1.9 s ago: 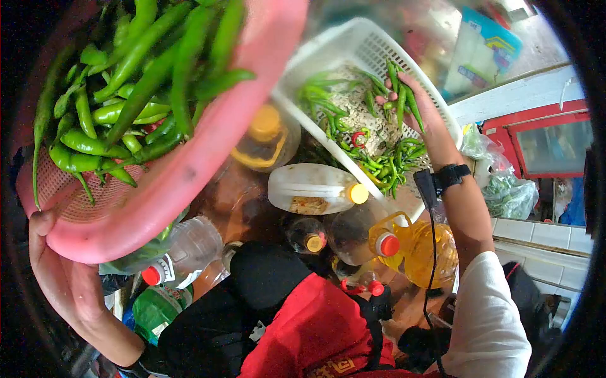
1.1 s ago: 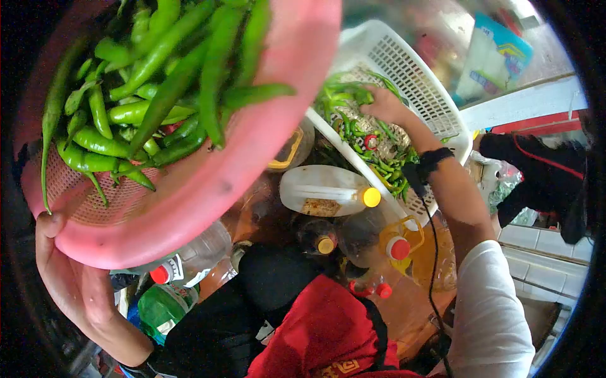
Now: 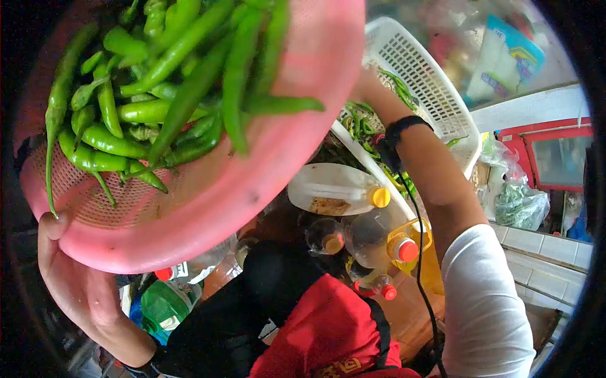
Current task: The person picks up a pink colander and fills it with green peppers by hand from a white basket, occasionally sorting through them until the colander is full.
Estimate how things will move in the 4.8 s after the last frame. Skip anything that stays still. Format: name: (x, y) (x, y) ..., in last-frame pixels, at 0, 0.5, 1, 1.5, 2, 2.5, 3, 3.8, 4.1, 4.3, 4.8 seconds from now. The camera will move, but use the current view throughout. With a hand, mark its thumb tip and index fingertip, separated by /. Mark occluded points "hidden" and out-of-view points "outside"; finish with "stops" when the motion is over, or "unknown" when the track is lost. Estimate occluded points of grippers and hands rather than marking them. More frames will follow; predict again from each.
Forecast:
pink colander: (187, 123) (188, 116) (182, 110) (180, 104) (262, 143) (236, 117) (246, 64) (46, 108) (49, 100) (51, 99) (56, 102)
handful of green peppers: hidden hidden (400, 90) (461, 80) (172, 52) hidden hidden hidden hidden hidden hidden
left hand: (59, 218)/(78, 173) (57, 219)/(79, 171) (60, 213)/(80, 173) (91, 231)/(90, 189) (158, 243)/(149, 179) (105, 260)/(105, 193) (122, 236)/(163, 171) (32, 268)/(31, 207) (32, 258)/(29, 192) (31, 261)/(34, 185) (30, 256)/(36, 194)
right hand: (344, 92)/(337, 73) (344, 93)/(343, 73) (398, 79)/(392, 73) (474, 62)/(442, 46) outside (442, 28)/(386, 28) (470, 50)/(409, 30) (376, 102)/(371, 100) (351, 108)/(349, 97) (357, 107)/(356, 97) (359, 111)/(366, 111)

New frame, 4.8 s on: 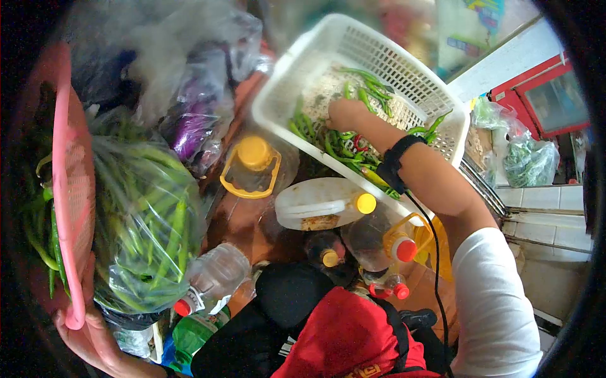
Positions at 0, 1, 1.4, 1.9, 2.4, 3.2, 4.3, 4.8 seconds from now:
pink colander: (55, 194) (58, 184) (55, 184) (47, 186) (48, 183) (49, 181) (56, 181) (57, 180)
handful of green peppers: hidden (323, 100) (341, 109) (363, 121) (359, 151) (363, 128) (375, 105) (366, 130)
left hand: (64, 313)/(59, 266) (63, 313)/(59, 281) (63, 307)/(60, 278) (58, 301)/(58, 276) (60, 304)/(61, 290) (62, 305)/(60, 285) stops
right hand: (331, 122)/(339, 118) (327, 109)/(321, 100) (356, 130)/(348, 122) (369, 140)/(363, 126) (365, 168)/(372, 158) (367, 147)/(376, 140) (380, 121)/(381, 112) (374, 147)/(373, 132)

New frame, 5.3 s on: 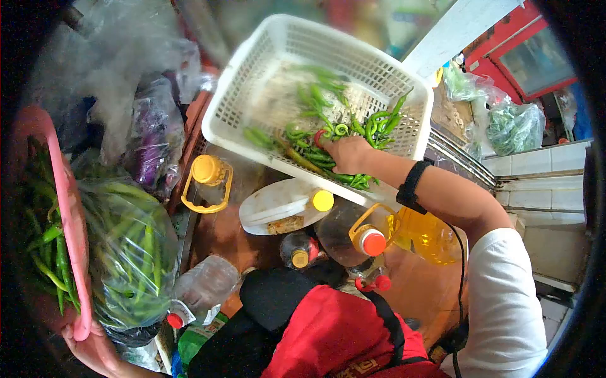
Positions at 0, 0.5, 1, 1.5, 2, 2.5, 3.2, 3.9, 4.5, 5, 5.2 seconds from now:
pink colander: (49, 222) (52, 224) (51, 217) (51, 216) (50, 217) (51, 216) (51, 213) (131, 197) (170, 203) (57, 226) (63, 220)
handful of green peppers: (328, 142) (331, 128) (327, 160) (333, 148) (323, 157) (337, 122) (363, 103) (357, 16) hidden hidden hidden
left hand: (68, 322)/(66, 300) (69, 326)/(65, 305) (69, 323)/(65, 308) (69, 320)/(69, 305) (68, 318)/(62, 293) (68, 318)/(66, 293) (70, 320)/(63, 297) (99, 328)/(98, 291) (128, 320)/(127, 268) (72, 327)/(63, 302) (73, 324)/(66, 311)
right hand: (337, 170)/(330, 146) (338, 149)/(342, 136) (333, 179)/(333, 158) (336, 166)/(337, 150) (334, 175)/(333, 157) (346, 139)/(349, 126) (353, 102)/(344, 104) outside/(299, 11) (328, 1)/(311, 7) (371, 172)/(364, 152) (360, 152)/(364, 137)

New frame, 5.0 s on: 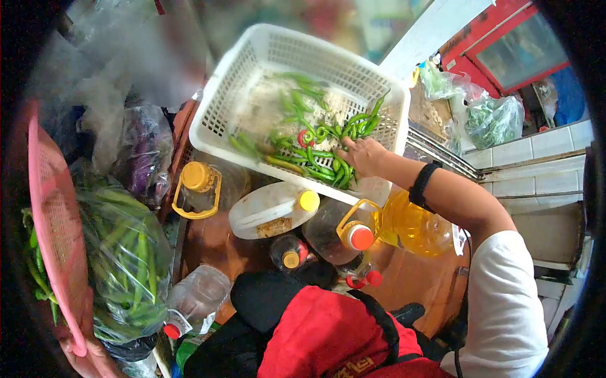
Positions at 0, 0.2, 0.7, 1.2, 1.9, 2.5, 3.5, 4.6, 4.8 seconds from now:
pink colander: (49, 236) (55, 231) (54, 233) (56, 226) (57, 227) (63, 225) stops
handful of green peppers: hidden hidden hidden hidden hidden (359, 101) (355, 95) (339, 109) (344, 119)
left hand: (70, 341)/(59, 315) (71, 337)/(63, 325) (75, 339)/(70, 339) (67, 329)/(61, 314) (66, 328)/(63, 310) (74, 336)/(67, 311) (73, 337)/(64, 311) (68, 326)/(59, 307) (68, 330)/(62, 317)
right hand: (353, 172)/(346, 154) (342, 153)/(345, 139) (348, 153)/(345, 144) (343, 167)/(334, 156) (373, 114)/(371, 109) (376, 112)/(371, 102) (347, 100)/(342, 99) (352, 127)/(352, 116) (357, 130)/(354, 120)

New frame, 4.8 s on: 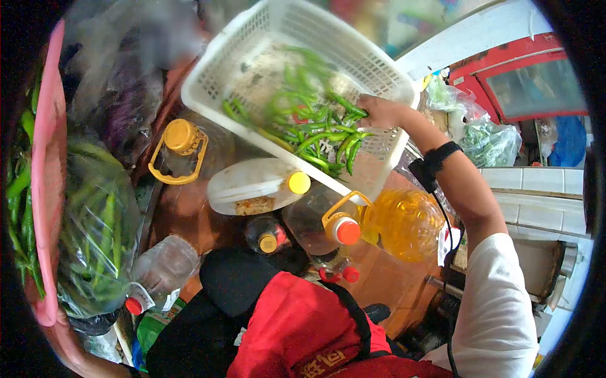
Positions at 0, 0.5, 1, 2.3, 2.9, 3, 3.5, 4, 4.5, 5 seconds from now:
handful of green peppers: (348, 106) (350, 120) (349, 93) (346, 127) (341, 124) (338, 131) (357, 96) (317, 143) (329, 122) (320, 145)
right hand: (360, 120)/(358, 110) (371, 133)/(367, 127) (355, 106)/(356, 97) (364, 140)/(361, 133) (357, 136)/(348, 128) (354, 144)/(347, 138) (369, 111)/(369, 103) (332, 161)/(323, 140) (340, 140)/(334, 122) (335, 169)/(328, 152)

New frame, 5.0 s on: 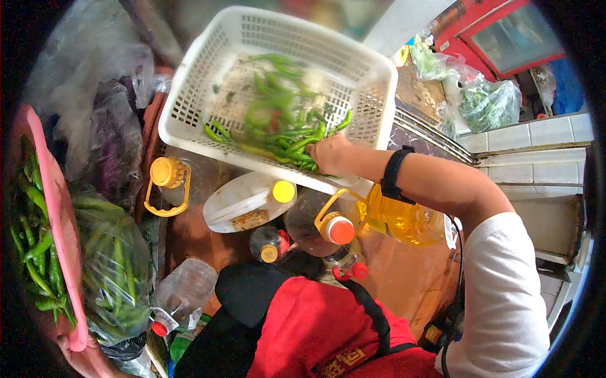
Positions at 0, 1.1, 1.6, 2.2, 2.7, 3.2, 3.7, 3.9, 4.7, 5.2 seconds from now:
pink colander: (45, 232) (43, 228) (45, 231) (95, 226) (116, 218) (102, 226) (42, 259) (41, 248) stops
handful of green peppers: (305, 146) (271, 107) (305, 92) (322, 64) (74, 75) hidden hidden hidden hidden hidden
left hand: (64, 335)/(55, 314) (65, 335)/(54, 310) (69, 343)/(56, 314) (111, 369)/(93, 347) (107, 322)/(105, 275) (98, 338)/(90, 298) unknown
right hand: (324, 168)/(315, 151) (281, 122)/(281, 106) (289, 98)/(277, 88) (309, 83)/(300, 67) (47, 150)/(66, 58) unknown

